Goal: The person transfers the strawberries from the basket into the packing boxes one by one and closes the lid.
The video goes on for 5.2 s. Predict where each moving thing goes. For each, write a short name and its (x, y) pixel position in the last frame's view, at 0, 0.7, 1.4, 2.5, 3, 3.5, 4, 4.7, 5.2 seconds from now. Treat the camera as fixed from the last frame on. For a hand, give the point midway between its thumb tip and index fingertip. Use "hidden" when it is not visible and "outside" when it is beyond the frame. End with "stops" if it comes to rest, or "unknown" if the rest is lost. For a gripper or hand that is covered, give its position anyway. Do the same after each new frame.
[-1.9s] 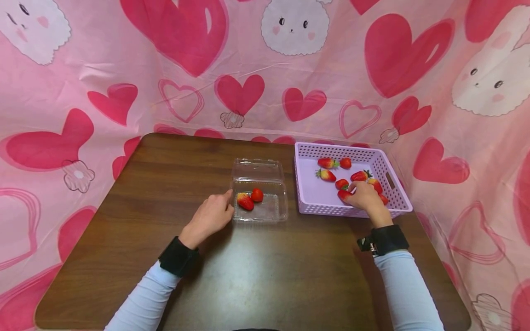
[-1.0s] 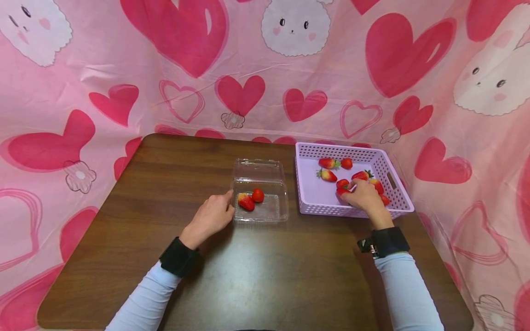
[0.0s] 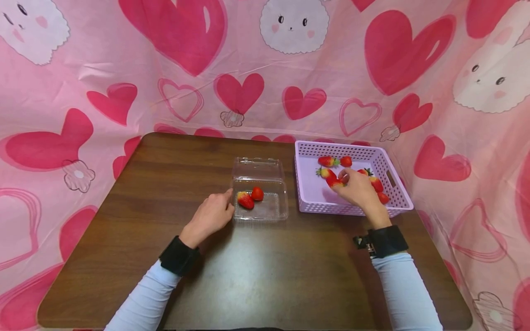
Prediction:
large red strawberry with green leaves: (334, 182) (326, 182) (317, 182) (302, 183) (293, 184) (286, 187) (279, 190) (272, 192) (269, 194)
right hand: (338, 184) (330, 182) (321, 182) (305, 185) (296, 187) (288, 191) (280, 193) (271, 194) (270, 196)

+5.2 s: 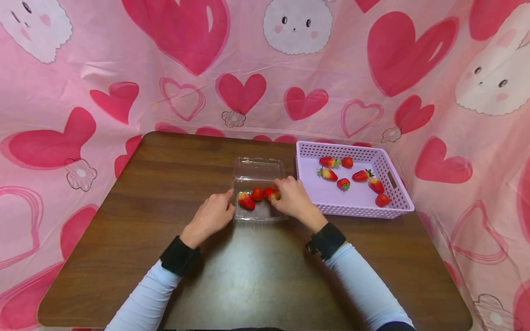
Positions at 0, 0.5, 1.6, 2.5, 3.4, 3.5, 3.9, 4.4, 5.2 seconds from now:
right hand: (271, 196) (270, 198) (270, 198) (278, 186) (301, 176) (304, 174) (313, 173) (325, 175) (338, 178)

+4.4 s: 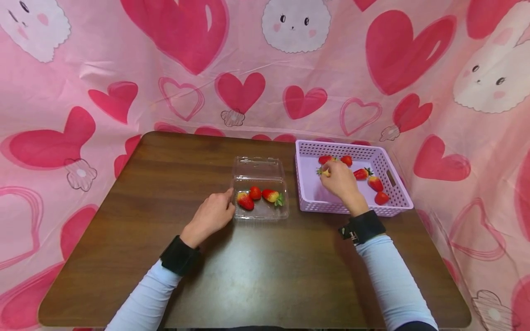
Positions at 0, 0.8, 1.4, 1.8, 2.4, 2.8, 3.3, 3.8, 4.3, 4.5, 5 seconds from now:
right hand: (324, 173) (338, 176) (335, 176) (336, 180) (342, 188) (342, 189) (341, 190) (341, 191) (338, 189) (338, 187) (335, 185)

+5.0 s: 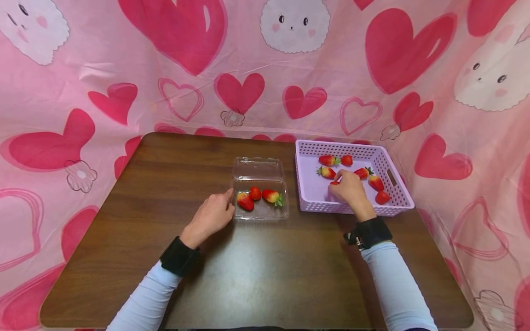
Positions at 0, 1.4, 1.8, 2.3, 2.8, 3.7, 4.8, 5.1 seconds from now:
small red strawberry: (334, 185) (326, 179) (322, 180) (318, 179) (312, 180) (301, 181) (284, 190) (277, 193)
right hand: (335, 185) (323, 180) (320, 180) (316, 179) (311, 182) (299, 183) (279, 192) (274, 194)

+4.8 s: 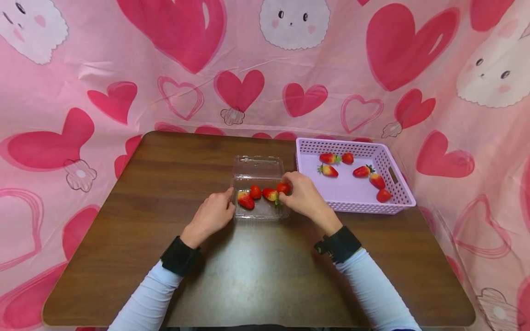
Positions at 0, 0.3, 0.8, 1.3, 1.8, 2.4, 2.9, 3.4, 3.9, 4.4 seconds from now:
small red strawberry: (284, 188) (278, 191) (270, 194) (264, 197) (263, 199) stops
right hand: (280, 190) (274, 193) (267, 196) (260, 200) (259, 203) (259, 204) (259, 204) (259, 203) (261, 198) (265, 194)

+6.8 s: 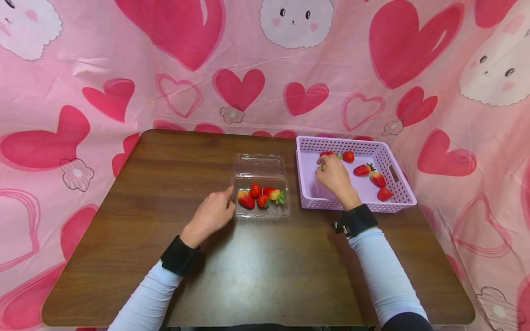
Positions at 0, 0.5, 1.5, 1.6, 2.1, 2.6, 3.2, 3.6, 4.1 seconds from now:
right hand: (321, 167) (324, 169) (325, 173) (325, 173) (325, 177) stops

